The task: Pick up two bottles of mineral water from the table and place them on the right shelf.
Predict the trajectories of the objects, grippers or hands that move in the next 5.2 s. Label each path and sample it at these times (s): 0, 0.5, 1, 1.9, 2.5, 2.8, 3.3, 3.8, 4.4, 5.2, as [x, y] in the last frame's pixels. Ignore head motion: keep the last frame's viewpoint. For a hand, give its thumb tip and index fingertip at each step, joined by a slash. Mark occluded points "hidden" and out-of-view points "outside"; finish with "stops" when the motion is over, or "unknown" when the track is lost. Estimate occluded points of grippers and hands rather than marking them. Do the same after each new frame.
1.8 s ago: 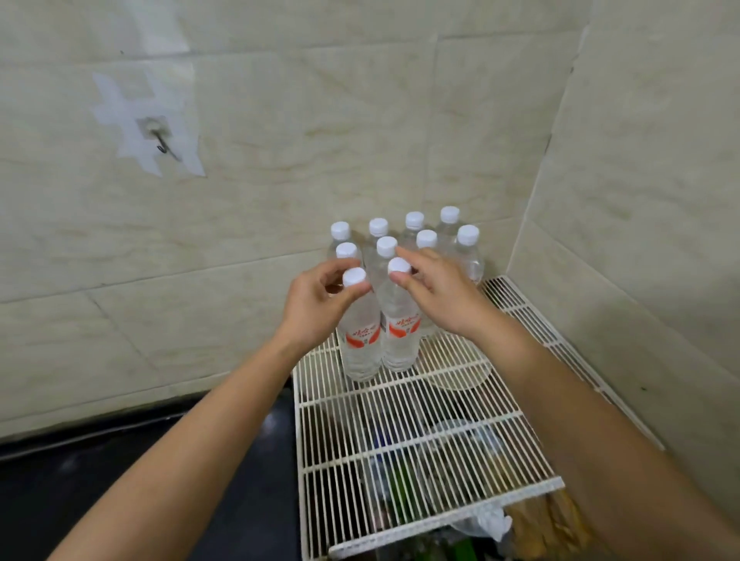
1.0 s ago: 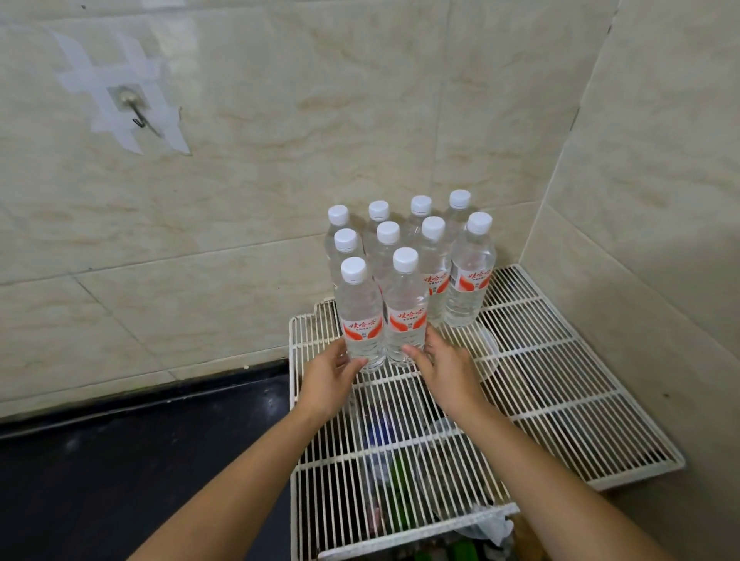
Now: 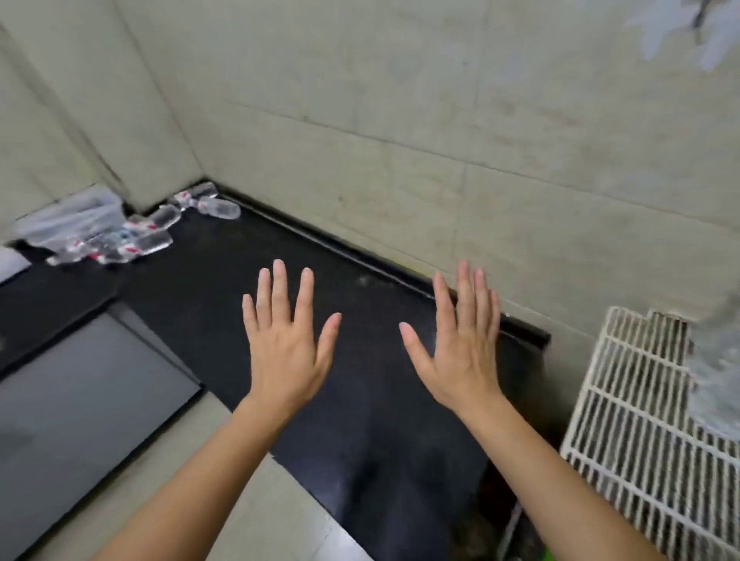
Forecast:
white-capped water bottle: [74, 252] [74, 252] [74, 252] [74, 252] [77, 251] [63, 236] [67, 211] [137, 196] [154, 247] [224, 518]
white-capped water bottle: [139, 246] [139, 246] [139, 246] [139, 246] [130, 256] [129, 253] [135, 217] [169, 205] [188, 287] outside
left hand: [332, 315]/[302, 276] [22, 301]/outside [32, 245]/[14, 233] [51, 259]/[44, 252] [60, 272]/[57, 253] [51, 248]/[50, 239] [43, 179]/[51, 182] [127, 151]/[129, 147] [143, 204]/[160, 205] outside/[245, 541]
right hand: [408, 322]/[442, 270] [111, 280]/[128, 238] [108, 233]/[123, 209] [83, 251]/[89, 230] [107, 261]/[106, 248] [109, 261]/[108, 242] [108, 199]/[128, 192] [139, 173]/[151, 158] [137, 238]/[190, 249] outside

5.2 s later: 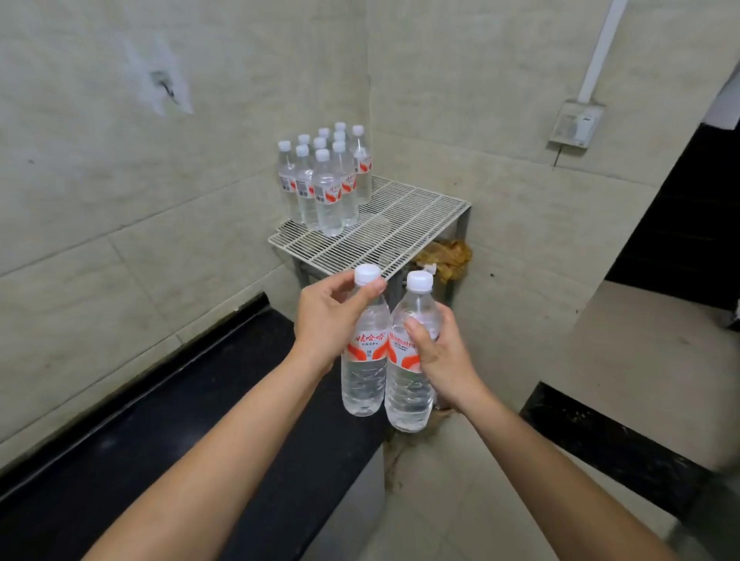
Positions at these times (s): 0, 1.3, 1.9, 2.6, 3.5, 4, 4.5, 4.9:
white-capped water bottle: [365, 342] [386, 173] [378, 161] [368, 169] hidden hidden hidden hidden
white-capped water bottle: [413, 353] [404, 161] [397, 147] [386, 156] hidden hidden hidden hidden
left hand: [385, 280]/[377, 272] [388, 138]/[372, 144] [383, 132]/[368, 132] [374, 138]/[355, 135] [304, 296]/[258, 309] unknown
right hand: [400, 319]/[416, 300] [393, 146]/[390, 145] [382, 131]/[375, 128] [374, 140]/[369, 135] [307, 254]/[274, 236] outside outside unknown

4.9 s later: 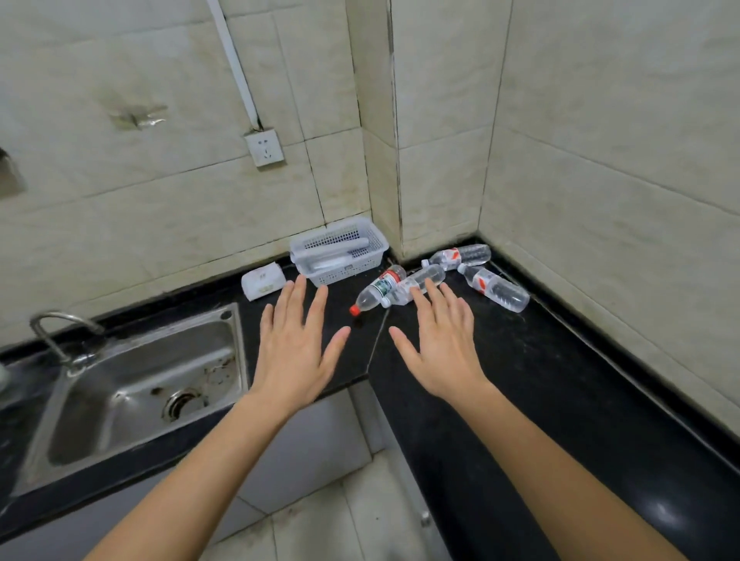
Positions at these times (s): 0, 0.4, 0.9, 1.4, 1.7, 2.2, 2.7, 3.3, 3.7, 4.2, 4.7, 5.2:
red-capped water bottle: [378, 289] [378, 289] [378, 289] [380, 286] [377, 272] [387, 261] [381, 242] [425, 269] [482, 374] hidden hidden hidden
white-capped water bottle: [414, 286] [414, 286] [414, 286] [413, 288] [416, 290] [421, 283] [425, 262] [456, 316] [545, 524] hidden hidden hidden
left hand: [343, 329]/[318, 291] [334, 302]/[320, 276] [353, 286]/[345, 273] [374, 300]/[362, 292] [370, 283]/[361, 272] [385, 256]/[388, 243] [391, 216]/[394, 212] [455, 217]/[457, 229] [576, 339]/[549, 348] unknown
right hand: [397, 327]/[418, 290] [392, 304]/[408, 273] [391, 290]/[406, 265] [413, 305]/[406, 283] [411, 304]/[405, 281] [407, 282]/[429, 276] [434, 228]/[439, 246] [480, 264]/[486, 291] [623, 487]/[614, 494] unknown

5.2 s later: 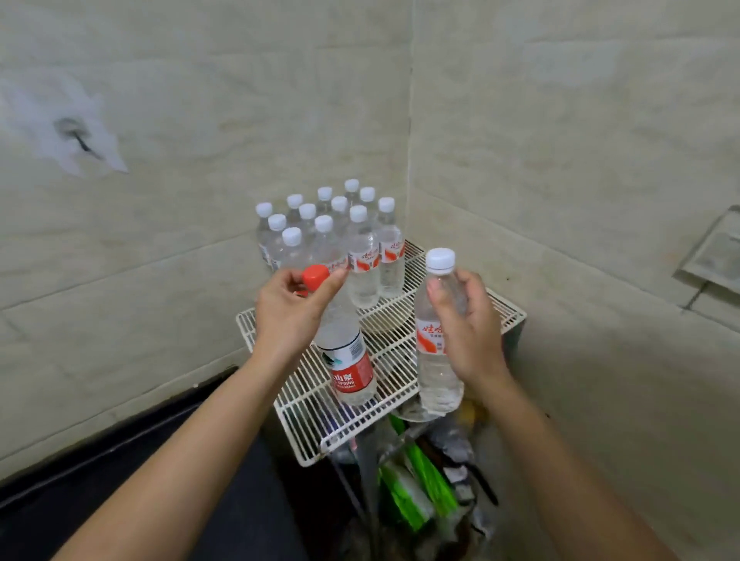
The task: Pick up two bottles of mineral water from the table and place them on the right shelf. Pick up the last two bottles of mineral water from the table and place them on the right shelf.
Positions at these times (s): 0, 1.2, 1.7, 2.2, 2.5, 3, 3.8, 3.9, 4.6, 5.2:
red-capped water bottle: [340, 338] [320, 305] [311, 304] [319, 289] stops
white-capped water bottle: [439, 333] [353, 289] [343, 288] [349, 281] stops
left hand: [341, 268]/[323, 278] [349, 336]/[320, 322] [341, 335]/[306, 320] [214, 401]/[166, 397] outside unknown
right hand: [434, 279]/[434, 272] [365, 332]/[357, 308] [352, 331]/[357, 293] [287, 355]/[276, 336] [169, 461]/[143, 410] outside unknown

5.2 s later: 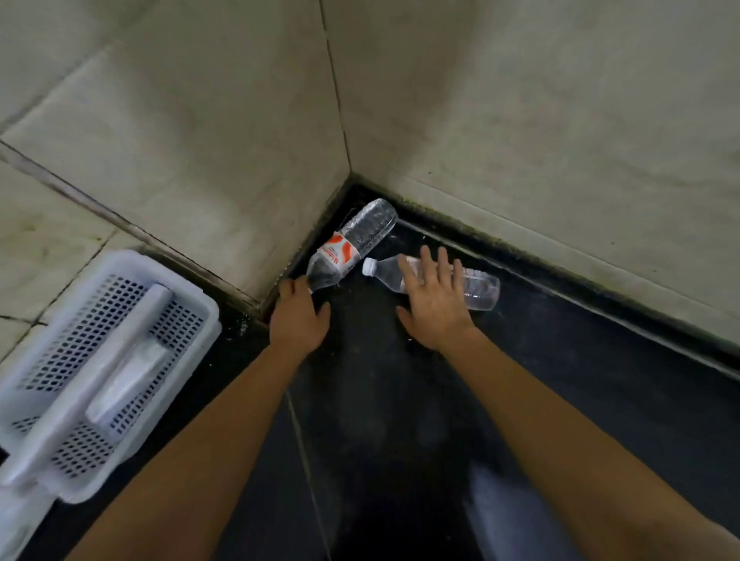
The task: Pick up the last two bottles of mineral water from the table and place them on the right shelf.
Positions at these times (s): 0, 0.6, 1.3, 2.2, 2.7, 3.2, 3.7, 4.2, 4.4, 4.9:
white-capped water bottle: [349, 244] [363, 252] [378, 330] [537, 472] outside hidden hidden hidden hidden hidden
white-capped water bottle: [432, 281] [443, 310] [464, 342] outside hidden hidden hidden hidden hidden hidden
left hand: [327, 308]/[304, 285] [362, 262]/[348, 245] [381, 308]/[382, 297] outside/[652, 525] unknown
right hand: [401, 303]/[407, 252] [448, 329]/[467, 272] [448, 358]/[488, 320] outside unknown

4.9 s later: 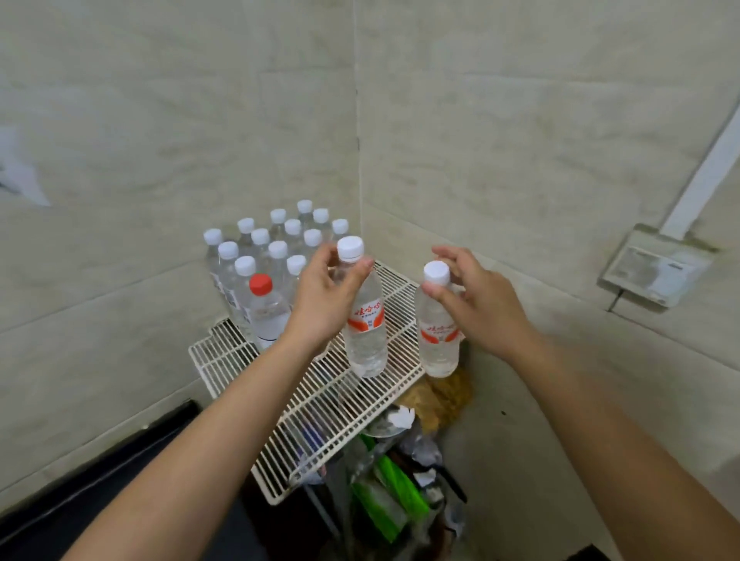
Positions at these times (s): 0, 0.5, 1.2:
white-capped water bottle: [362, 309] [352, 285] [349, 280]
white-capped water bottle: [438, 320] [387, 277] [383, 268]
left hand: [370, 256]/[360, 247] [363, 254]/[352, 247] [343, 250]/[330, 231]
right hand: [424, 283]/[433, 249] [383, 244]/[380, 228] [370, 245]/[359, 233]

